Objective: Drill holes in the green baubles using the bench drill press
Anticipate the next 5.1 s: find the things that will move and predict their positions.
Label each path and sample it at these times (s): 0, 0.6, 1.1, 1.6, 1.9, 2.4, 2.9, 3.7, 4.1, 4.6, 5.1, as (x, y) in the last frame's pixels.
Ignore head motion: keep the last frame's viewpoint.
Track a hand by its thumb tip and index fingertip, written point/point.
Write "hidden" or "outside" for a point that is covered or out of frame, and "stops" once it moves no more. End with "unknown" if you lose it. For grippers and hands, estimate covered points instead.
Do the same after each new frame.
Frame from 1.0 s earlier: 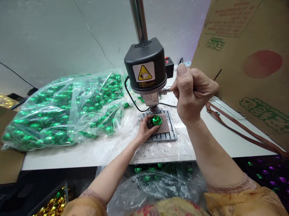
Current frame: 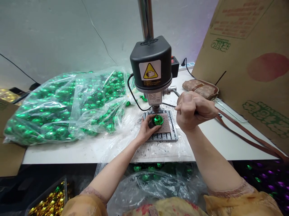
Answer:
green bauble: hidden hidden hidden hidden (130, 106) (150, 119) (157, 120) (158, 121) (158, 120) (158, 121) (149, 178)
drill press feed lever: (177, 94) (176, 89) (174, 89) (174, 87) (173, 87) (175, 89) (178, 89) (177, 92) (178, 94) (177, 94) (175, 89)
left hand: (161, 125)/(157, 116) (158, 126)/(152, 118) (143, 160)/(146, 154) (129, 104)/(131, 102) (129, 101)/(132, 100) (150, 120)/(148, 113) (160, 124)/(155, 113) (161, 125)/(157, 115) (161, 125)/(157, 114) (161, 125)/(157, 114) (151, 194)/(154, 177)
right hand: (185, 95)/(184, 112) (188, 53)/(179, 85) (189, 58)/(177, 85) (188, 61)/(176, 86) (188, 63)/(177, 87) (191, 60)/(179, 88) (189, 63)/(178, 90) (188, 88)/(182, 108) (185, 96)/(184, 113) (184, 94)/(182, 112) (188, 57)/(177, 85)

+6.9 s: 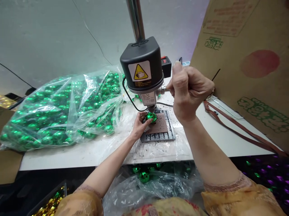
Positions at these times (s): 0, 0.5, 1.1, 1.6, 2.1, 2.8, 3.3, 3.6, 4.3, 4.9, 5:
green bauble: (151, 118) (154, 120) (154, 120) (154, 120) (154, 121) (143, 171) hidden hidden hidden hidden hidden
drill press feed lever: (168, 89) (167, 90) (168, 92) (169, 94) (167, 91) (165, 90) (162, 88) (162, 86) (160, 91) stops
large clear bag of green baubles: (68, 112) (68, 112) (68, 112) (68, 112) (68, 112) (68, 112) (68, 112) (63, 111) (67, 113) (58, 116) (60, 115)
left hand: (152, 118)/(147, 113) (158, 124)/(153, 115) (159, 125)/(154, 115) (159, 125)/(154, 116) (159, 124)/(153, 116) (145, 186)/(151, 171) (124, 107)/(126, 101) (131, 100)/(133, 94) (69, 108)/(75, 106) (121, 112)/(120, 98) (118, 111)/(119, 101)
right hand: (176, 64)/(169, 90) (177, 63)/(169, 90) (178, 84)/(175, 106) (176, 95)/(179, 112) (177, 77)/(171, 100) (175, 54)/(168, 83) (175, 63)/(167, 85) (172, 67)/(167, 87) (174, 67)/(167, 84) (174, 68)/(171, 91) (173, 68)/(171, 90)

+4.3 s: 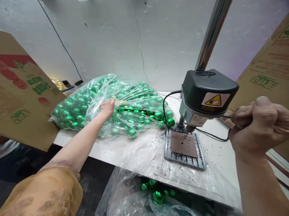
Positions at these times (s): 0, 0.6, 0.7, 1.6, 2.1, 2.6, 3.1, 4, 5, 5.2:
green bauble: hidden hidden hidden hidden hidden hidden (155, 137) (177, 137) (185, 138) (185, 139)
drill press feed lever: (227, 116) (226, 117) (225, 117) (224, 120) (226, 122) (230, 120) (229, 119) (238, 117) (237, 118) (237, 120)
large clear bag of green baubles: (106, 107) (104, 107) (104, 107) (98, 109) (101, 110) (107, 107) stops
left hand: (111, 103)/(113, 102) (148, 119)/(151, 107) (145, 117)/(148, 109) (111, 120)/(113, 123) (117, 128)/(125, 124) (150, 136)/(154, 129) (151, 132)/(155, 129) (181, 141)/(176, 131) (188, 144)/(184, 132) (188, 145)/(184, 132)
right hand: (257, 101)/(242, 113) (257, 102)/(244, 120) (256, 102)/(244, 119) (253, 105)/(245, 124) (255, 104)/(244, 123) (256, 102)/(240, 117) (258, 102)/(240, 116) (266, 98)/(240, 116) (261, 99)/(239, 119) (262, 111)/(237, 127)

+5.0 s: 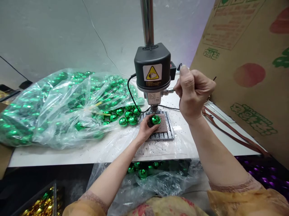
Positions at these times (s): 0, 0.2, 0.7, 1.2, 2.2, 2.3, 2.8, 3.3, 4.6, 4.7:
green bauble: (156, 120) (156, 120) (156, 120) (156, 121) (153, 170) hidden hidden hidden hidden hidden
green bauble: (133, 121) (133, 121) (133, 121) (133, 121) (133, 121) (133, 121) (137, 120) (150, 121) (157, 119) (157, 119)
drill press feed lever: (173, 91) (173, 92) (172, 94) (173, 95) (173, 93) (173, 92) (172, 91) (176, 90) (176, 85) (176, 85)
left hand: (159, 124)/(155, 114) (159, 125)/(155, 115) (159, 125)/(155, 115) (159, 125)/(155, 115) (156, 190)/(163, 181) (154, 180)/(158, 173) (142, 124)/(139, 115) (151, 121)/(148, 116) (159, 121)/(156, 115) (160, 122)/(156, 114)
right hand: (183, 68)/(175, 91) (184, 79)/(176, 99) (182, 90)/(177, 107) (180, 98)/(177, 112) (185, 63)/(176, 84) (183, 63)/(175, 84) (184, 62)/(175, 86) (185, 60)/(176, 85) (177, 35)/(176, 68) (175, 39)/(175, 68)

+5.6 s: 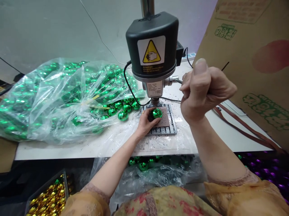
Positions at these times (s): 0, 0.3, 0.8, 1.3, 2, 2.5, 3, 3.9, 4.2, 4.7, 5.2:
green bauble: (157, 114) (156, 114) (156, 114) (156, 115) (134, 175) hidden hidden hidden hidden hidden hidden
green bauble: hidden hidden hidden hidden (133, 108) (133, 108) (134, 112) (152, 113) (155, 111) (156, 112) (157, 114)
left hand: (160, 118)/(156, 108) (160, 118)/(156, 109) (160, 118)/(155, 109) (160, 117)/(155, 109) (142, 178)/(144, 170) (122, 120)/(128, 114) (132, 122)/(137, 115) (154, 115)/(149, 107) (156, 115)/(151, 105) (159, 116)/(153, 106) (160, 119)/(154, 109)
right hand: (198, 64)/(185, 93) (197, 72)/(183, 96) (191, 84)/(184, 104) (198, 67)/(185, 94) (203, 33)/(181, 71) (204, 33)/(184, 74) (203, 36)/(182, 76) (207, 35)/(184, 77) (207, 36)/(186, 78) (202, 37)/(184, 78) (204, 28)/(185, 75)

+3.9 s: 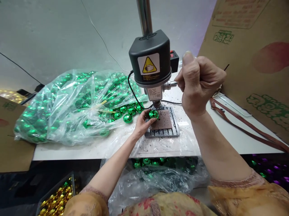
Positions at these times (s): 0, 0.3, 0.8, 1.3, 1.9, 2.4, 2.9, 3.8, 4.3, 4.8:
green bauble: (154, 115) (156, 114) (157, 114) (159, 116) (159, 116) (159, 116) (159, 117) hidden hidden hidden
drill press feed lever: (175, 83) (176, 84) (174, 84) (174, 83) (175, 86) (176, 88) (176, 90) (174, 79) (173, 77) (170, 76)
black drill press power cord: (133, 93) (133, 93) (133, 93) (133, 93) (133, 93) (133, 93) (133, 93) (132, 92) (129, 82) hidden
left hand: (157, 118)/(151, 110) (159, 118)/(154, 108) (161, 118)/(156, 109) (163, 121)/(157, 112) (163, 121)/(157, 112) (164, 121)/(157, 112) (163, 121)/(157, 112) (144, 105)/(140, 103) (145, 85)/(142, 86) unknown
right hand: (188, 53)/(178, 82) (189, 53)/(179, 83) (186, 53)/(178, 83) (186, 48)/(178, 81) (187, 79)/(179, 98) (185, 89)/(185, 107) (181, 92)/(186, 109) (180, 32)/(174, 69) (178, 37)/(173, 69) (180, 39)/(174, 69)

